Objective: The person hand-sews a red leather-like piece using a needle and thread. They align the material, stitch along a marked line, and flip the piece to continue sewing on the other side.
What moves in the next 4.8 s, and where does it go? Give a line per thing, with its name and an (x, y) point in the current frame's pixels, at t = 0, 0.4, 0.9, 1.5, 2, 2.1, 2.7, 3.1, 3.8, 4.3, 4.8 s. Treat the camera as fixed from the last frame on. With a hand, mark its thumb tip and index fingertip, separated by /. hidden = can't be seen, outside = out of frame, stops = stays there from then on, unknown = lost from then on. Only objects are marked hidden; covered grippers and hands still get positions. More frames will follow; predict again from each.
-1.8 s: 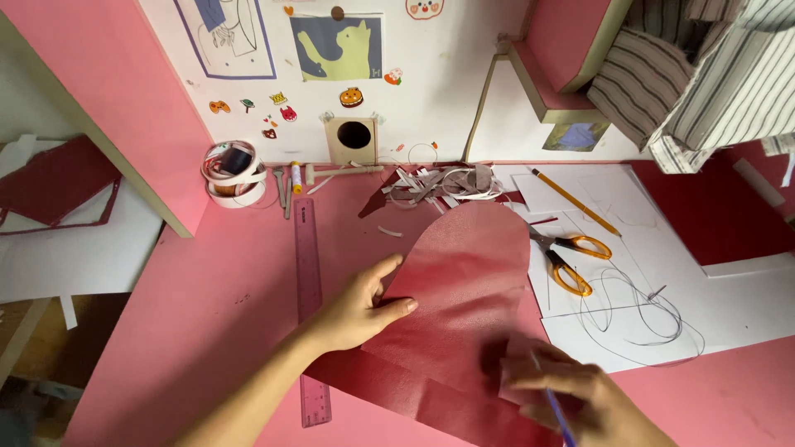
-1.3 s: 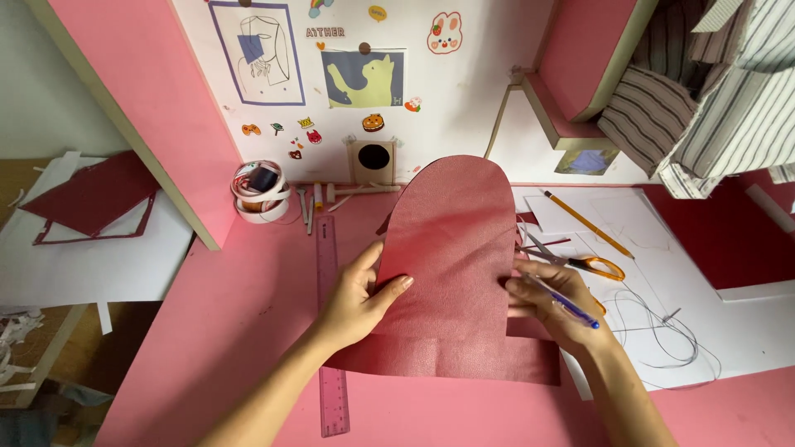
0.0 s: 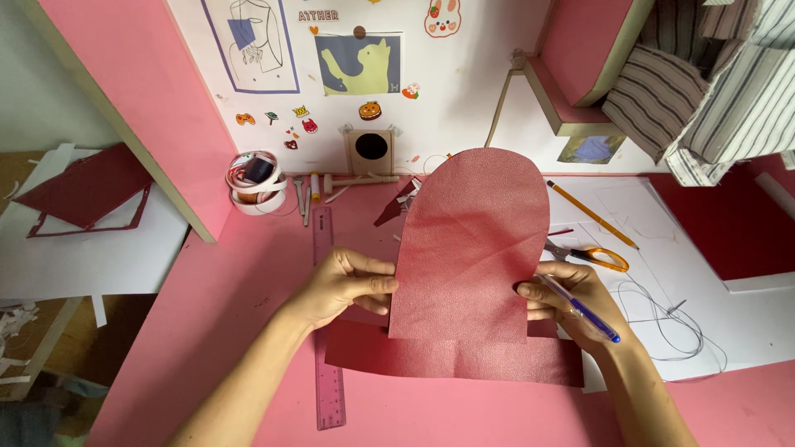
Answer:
left hand: (393, 286)/(400, 269) (412, 314)/(403, 278) (416, 314)/(412, 288) (413, 315)/(415, 290) (414, 315)/(415, 286) (416, 314)/(417, 283) (416, 329)/(414, 298) (417, 327)/(394, 316) (412, 323)/(402, 317) (421, 309)/(421, 302) (415, 307)/(417, 283)

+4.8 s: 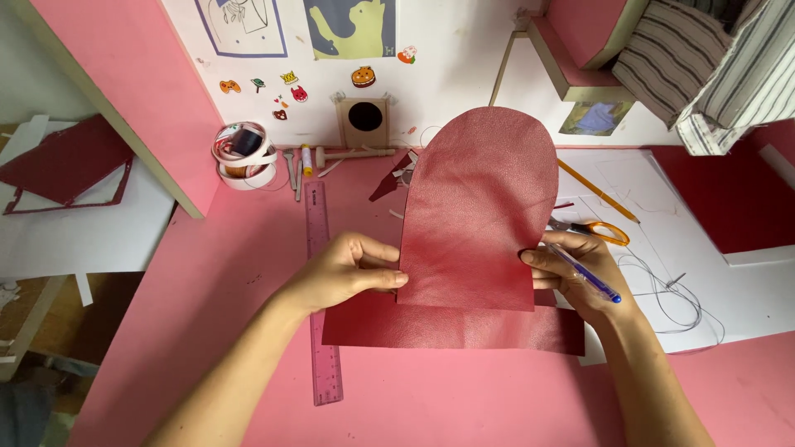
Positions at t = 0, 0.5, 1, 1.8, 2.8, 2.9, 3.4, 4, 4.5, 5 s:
red arch-shaped leather piece with white backing: (475, 212) (470, 216) (478, 208) (476, 214) (469, 222) (464, 224) (435, 187) (447, 207) (477, 259) (467, 277)
red leather arch with stitched-on strip, white backing: (460, 328) (460, 323) (462, 325) (458, 335) (453, 327) (452, 327) (435, 301) (438, 322) (459, 369) (459, 387)
blue ballpoint pen: (584, 272) (589, 267) (598, 271) (597, 277) (587, 274) (584, 273) (662, 241) (629, 222) stops
left hand: (411, 283)/(414, 258) (406, 281)/(406, 253) (400, 284)/(406, 248) (403, 290)/(412, 267) (397, 278)/(399, 254) (396, 276)/(395, 254) (368, 253)/(367, 241) (375, 262)/(374, 252) (406, 304)/(416, 278) (395, 254)/(402, 235)
right hand: (528, 259)/(529, 238) (531, 255)/(529, 236) (538, 257)/(539, 235) (538, 260)/(541, 242) (527, 267)/(525, 236) (528, 266)/(523, 235) (699, 212)/(634, 213) (651, 208)/(713, 209) (497, 283)/(501, 251) (484, 299)/(488, 258)

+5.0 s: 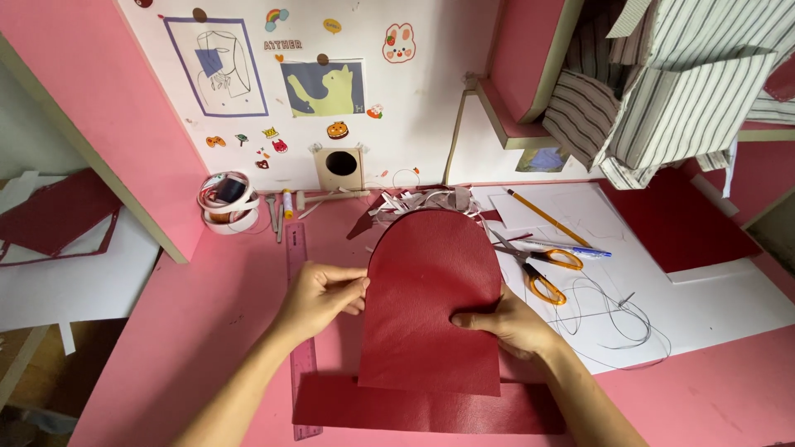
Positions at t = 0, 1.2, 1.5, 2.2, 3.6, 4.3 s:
red arch-shaped leather piece with white backing: (432, 305) (431, 316) (423, 332) (419, 339) (435, 347) (435, 352)
red leather arch with stitched-on strip, white backing: (429, 411) (440, 429) (438, 441) (443, 442) (493, 437) (491, 442)
left hand: (366, 288)/(372, 270) (362, 290)/(368, 272) (379, 283)/(377, 304) (371, 279)/(376, 288) (394, 287)/(395, 262) (386, 288)/(385, 266)
right hand: (449, 325)/(450, 287) (447, 311)/(444, 280) (437, 324)/(432, 297) (447, 315)/(445, 321) (461, 283)/(452, 260) (460, 286)/(455, 261)

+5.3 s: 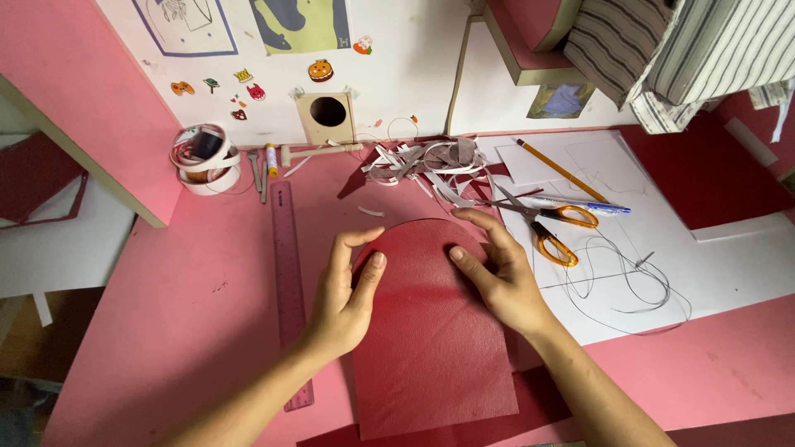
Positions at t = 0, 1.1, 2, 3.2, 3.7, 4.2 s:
red arch-shaped leather piece with white backing: (431, 327) (429, 323) (413, 300) (418, 292) (424, 294) (426, 292)
red leather arch with stitched-on strip, white backing: (478, 431) (473, 424) (448, 406) (447, 401) (453, 405) (451, 409)
left hand: (375, 257)/(380, 232) (367, 251)/(372, 231) (346, 241)/(345, 217) (345, 231)/(354, 217) (341, 233)/(349, 237) (347, 231)/(354, 229)
right hand: (455, 251)/(456, 214) (457, 249)/(460, 201) (440, 281)/(441, 280) (428, 272)/(431, 267) (438, 276)/(435, 262) (443, 275)/(440, 264)

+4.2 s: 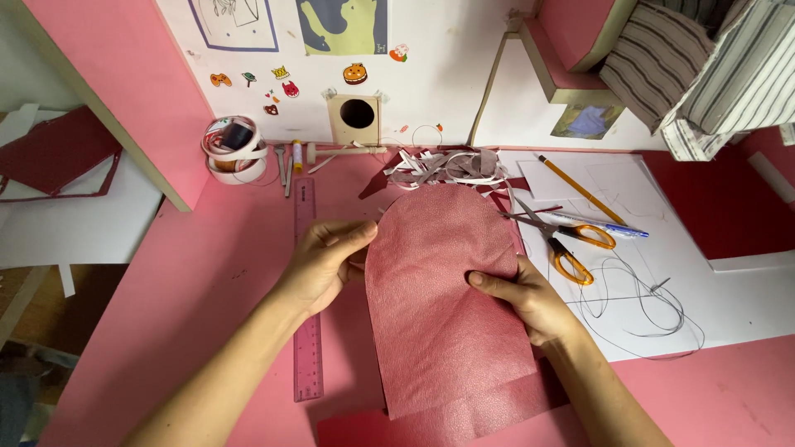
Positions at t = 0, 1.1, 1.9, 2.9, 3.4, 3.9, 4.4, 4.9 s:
red arch-shaped leather piece with white backing: (447, 298) (475, 250) (475, 250) (441, 231) (444, 212) (337, 123) (201, 344) (381, 402)
red leather arch with stitched-on strip, white backing: (465, 416) (460, 370) (460, 368) (434, 337) (437, 324) (527, 274) (435, 376) outside
left hand: (373, 232)/(380, 231) (402, 263)/(408, 256) (402, 273)/(407, 253) (382, 251)/(379, 243) (370, 235)/(371, 232) (308, 182)/(292, 199) (241, 217)/(245, 198) (345, 334)/(351, 327)
right hand: (465, 283)/(463, 272) (490, 251)/(496, 238) (490, 247)/(498, 236) (486, 294)/(476, 266) (493, 294)/(485, 269) (589, 338)/(584, 323) (461, 445)/(471, 445) (492, 441)/(535, 357)

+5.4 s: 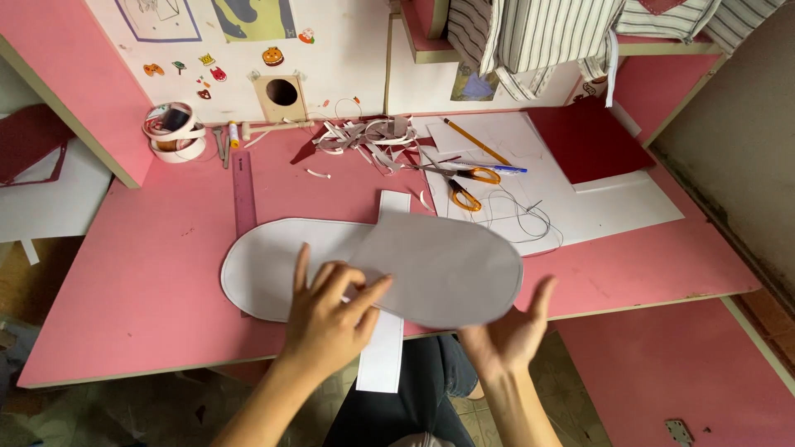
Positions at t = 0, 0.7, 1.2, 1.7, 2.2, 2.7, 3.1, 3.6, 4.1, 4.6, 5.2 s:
red arch-shaped leather piece with white backing: (437, 269) (485, 279) (485, 278) (485, 275) (482, 280) (481, 280) (480, 278) (475, 281) stops
red leather arch with stitched-on strip, white backing: (342, 261) (359, 272) (356, 269) (354, 267) (356, 268) (355, 268) (352, 267) (355, 269) (357, 277) (359, 273) (357, 270)
left hand: (368, 299)/(390, 282) (388, 381)/(395, 314) (388, 366)/(393, 311) (346, 344)/(392, 296) (342, 328)/(396, 301) (354, 334)/(396, 311) (350, 336)/(396, 312) (347, 342)/(393, 314) (338, 375)/(391, 321) (388, 345)/(388, 318) (405, 308)/(400, 245)
right hand: (556, 275)/(493, 246) (499, 293)/(511, 282) (496, 291)/(510, 282) (495, 291)/(506, 282) (492, 296)/(500, 290) (490, 294)/(501, 288) (488, 291)/(502, 283) (510, 297)/(580, 276) (435, 327)/(421, 306) (432, 322)/(421, 307) (433, 319)/(422, 302)

